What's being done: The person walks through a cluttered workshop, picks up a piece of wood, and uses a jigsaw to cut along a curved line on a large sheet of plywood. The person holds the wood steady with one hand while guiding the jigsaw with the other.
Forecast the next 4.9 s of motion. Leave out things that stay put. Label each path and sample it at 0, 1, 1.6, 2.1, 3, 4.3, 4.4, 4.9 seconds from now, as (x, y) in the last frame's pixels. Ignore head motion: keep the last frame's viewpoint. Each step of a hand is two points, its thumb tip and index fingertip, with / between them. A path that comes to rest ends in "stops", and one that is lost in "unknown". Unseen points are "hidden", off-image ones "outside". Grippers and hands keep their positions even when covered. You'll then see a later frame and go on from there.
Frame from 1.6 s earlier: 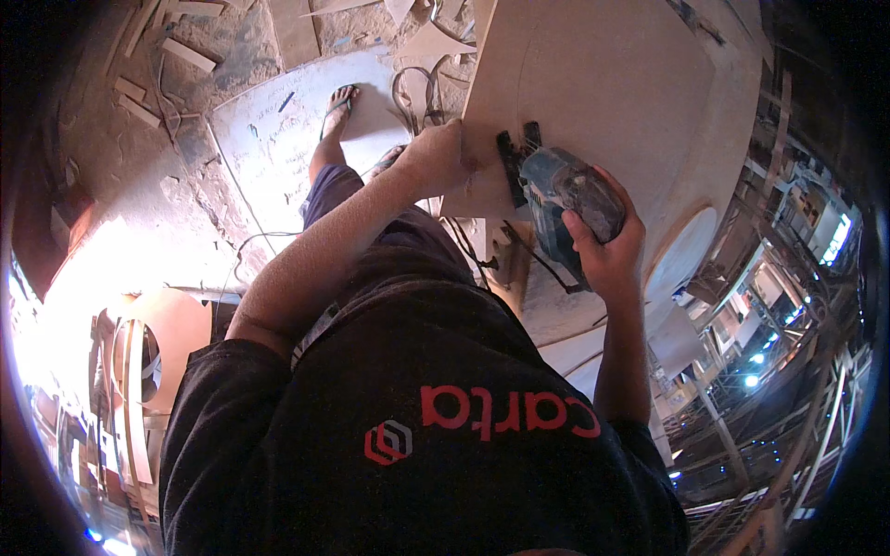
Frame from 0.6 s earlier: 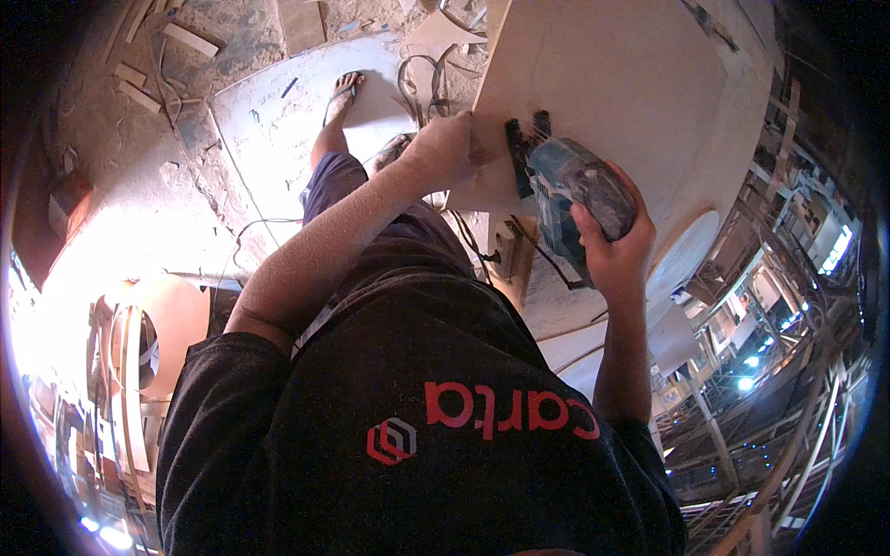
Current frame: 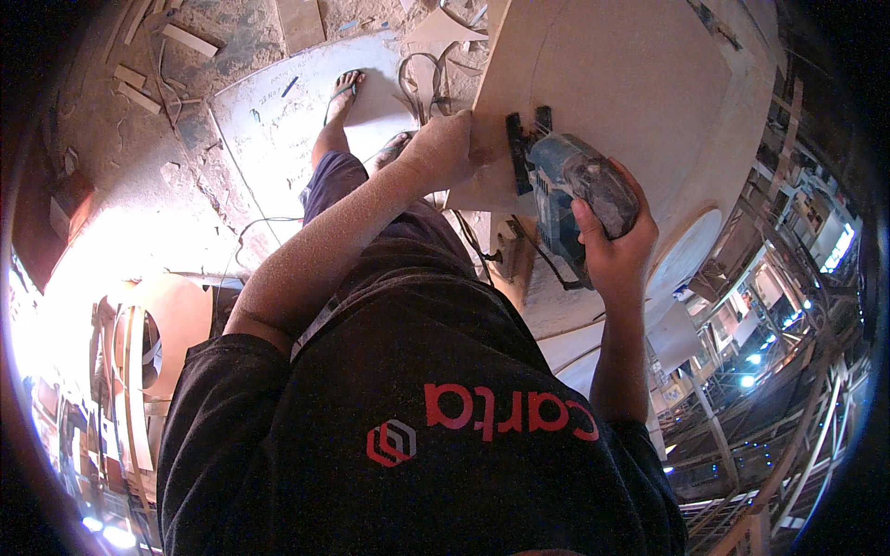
blue corded jigsaw: (574, 192) (573, 183) (573, 177) (574, 172) (571, 175) (573, 174) (573, 174) (574, 163)
left hand: (486, 158)/(467, 128) (485, 153)/(467, 129) (483, 153)/(467, 133) (483, 155)/(463, 136) (479, 138)/(461, 129) (478, 149)/(458, 143) (479, 148)/(458, 142) (480, 141)/(461, 135)
right hand: (577, 203)/(607, 168) (578, 192)/(609, 160) (580, 185)/(611, 156) (580, 182)/(611, 152) (574, 191)/(608, 159) (575, 192)/(612, 159) (575, 191)/(612, 159) (576, 179)/(614, 148)

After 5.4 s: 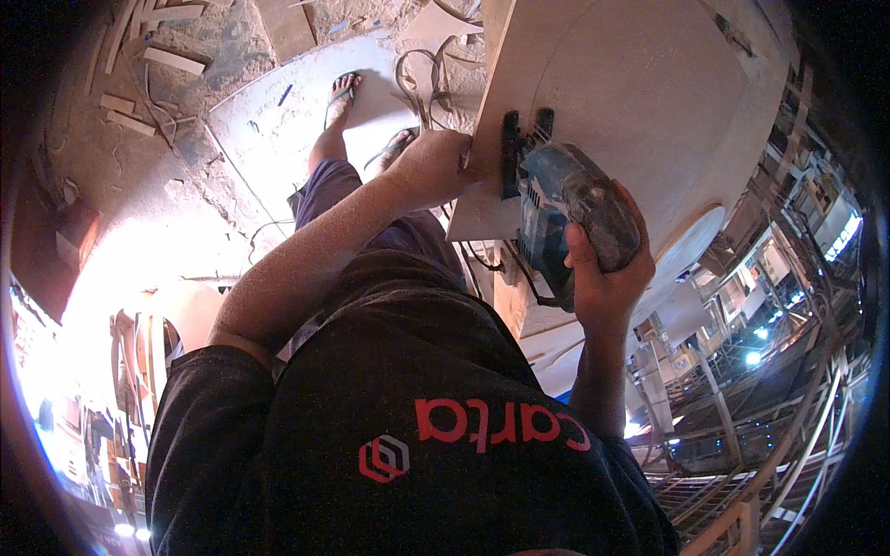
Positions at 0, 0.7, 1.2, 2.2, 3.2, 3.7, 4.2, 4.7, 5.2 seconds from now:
left hand: (482, 173)/(464, 162) (478, 172)/(467, 161) (479, 171)/(470, 161) (481, 177)/(467, 165) (502, 183)/(483, 185) stops
right hand: (569, 229)/(611, 189) (578, 216)/(619, 180) (581, 210)/(621, 176) (581, 205)/(611, 168) (570, 239)/(602, 197) (575, 234)/(607, 192) stops

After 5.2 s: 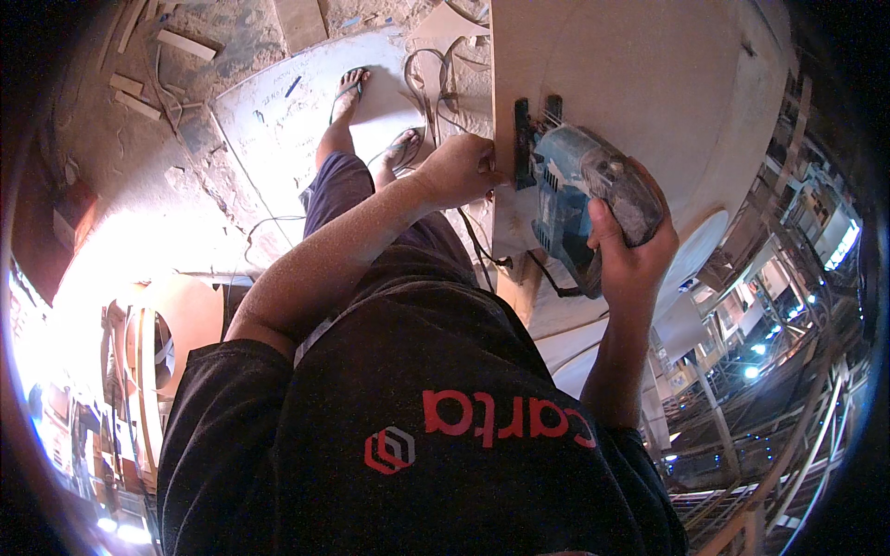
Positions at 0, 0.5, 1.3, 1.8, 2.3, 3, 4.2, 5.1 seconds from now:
blue corded jigsaw: (585, 189) (585, 186) (584, 180) (585, 176) (585, 171) (586, 165) (580, 193) (582, 203)
left hand: (509, 174)/(494, 172) (506, 176)/(496, 174) (497, 182)/(489, 180) (493, 186)/(490, 176) (493, 187)/(490, 176) (493, 191)/(485, 181) outside (508, 10)/outside
right hand: (594, 204)/(625, 169) (596, 199)/(627, 165) (597, 193)/(632, 161) (599, 186)/(634, 156) (595, 187)/(632, 156) (598, 180)/(632, 152) (585, 206)/(614, 167) (588, 216)/(613, 180)

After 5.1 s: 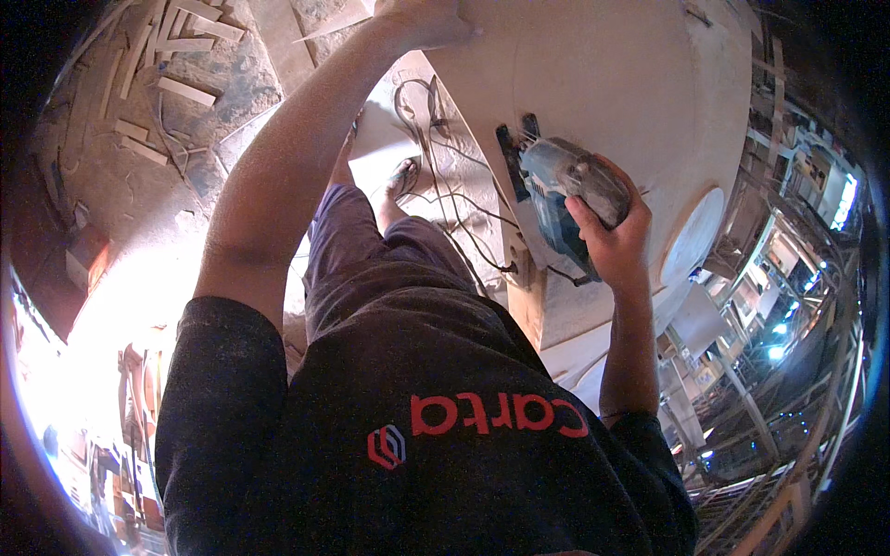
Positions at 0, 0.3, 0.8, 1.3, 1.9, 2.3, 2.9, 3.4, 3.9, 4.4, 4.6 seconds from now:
blue corded jigsaw: (566, 190) (565, 189) (565, 186) (565, 181) (565, 175) (564, 171) (564, 167) (562, 165) (562, 160) stops
large plywood sheet with curved line: (577, 76) (575, 77) (574, 76) (573, 72) (573, 68) (572, 66) (571, 63) (574, 62) stops
left hand: (471, 28)/outside (470, 29)/outside (471, 30)/outside (473, 30)/outside (473, 30)/(446, 2) (474, 31)/(447, 1) (472, 33)/(447, 6) (471, 35)/(447, 11) (472, 38)/(446, 13) (472, 41)/(444, 12) (468, 41)/(437, 14)
right hand: (572, 200)/(592, 164) (573, 195)/(593, 157) (573, 190)/(593, 156) (573, 185)/(594, 151) (572, 181)/(591, 148) (573, 176)/(593, 144) (573, 170)/(592, 141) (571, 167)/(593, 139) (568, 166)/(589, 139) (565, 156)/(590, 131) (568, 157)/(589, 131)

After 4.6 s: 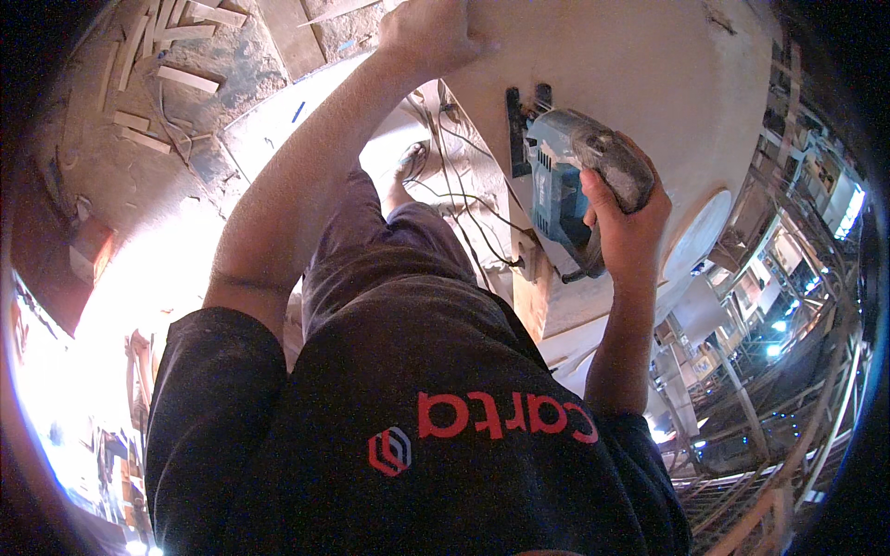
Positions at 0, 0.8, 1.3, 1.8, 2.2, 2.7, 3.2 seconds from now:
blue corded jigsaw: (577, 170) (553, 189) (519, 148) (505, 150) (524, 201) (536, 198) (564, 213)
large plywood sheet with curved line: (598, 67) (567, 102) (578, 81) (558, 64) (549, 52) (542, 47) (590, 128)
left hand: (486, 43)/(454, 13) (412, 29)/(402, 35) (371, 31)/(406, 30) (322, 61)/(363, 51) (324, 65)/(363, 61) (330, 94)/(370, 84) (424, 117)/(457, 108)
right hand: (582, 175)/(604, 146) (546, 189)/(573, 151) (503, 174)/(536, 143) (490, 189)/(516, 148) (485, 199)/(510, 160) (506, 222)/(530, 180) (554, 234)/(582, 200)

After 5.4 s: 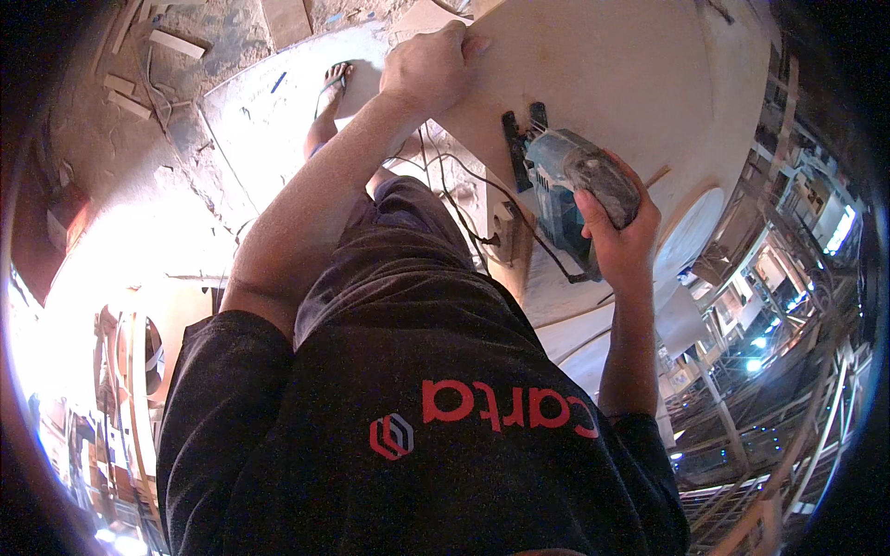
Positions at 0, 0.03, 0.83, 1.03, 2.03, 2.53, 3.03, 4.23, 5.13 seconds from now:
blue corded jigsaw: (573, 185) (573, 185) (572, 169) (573, 167) (572, 156) (573, 151) (575, 146) (567, 158) (567, 154)
large plywood sheet with curved line: (591, 81) (591, 80) (591, 68) (589, 68) (586, 61) (588, 60) (589, 57) stops
left hand: (484, 45)/(456, 43) (484, 46)/(457, 45) (484, 38)/(457, 39) (485, 38)/(458, 38) (491, 40)/(454, 41) (492, 40)/(455, 41) (487, 40)/(458, 39) (470, 79)/(444, 84) (469, 90)/(441, 82)
right hand: (579, 193)/(600, 161) (580, 193)/(601, 161) (581, 173)/(603, 141) (581, 170)/(603, 138) (581, 158)/(599, 132) (583, 151)/(600, 127) (582, 144)/(600, 122) (576, 163)/(596, 132) (578, 155)/(597, 129)

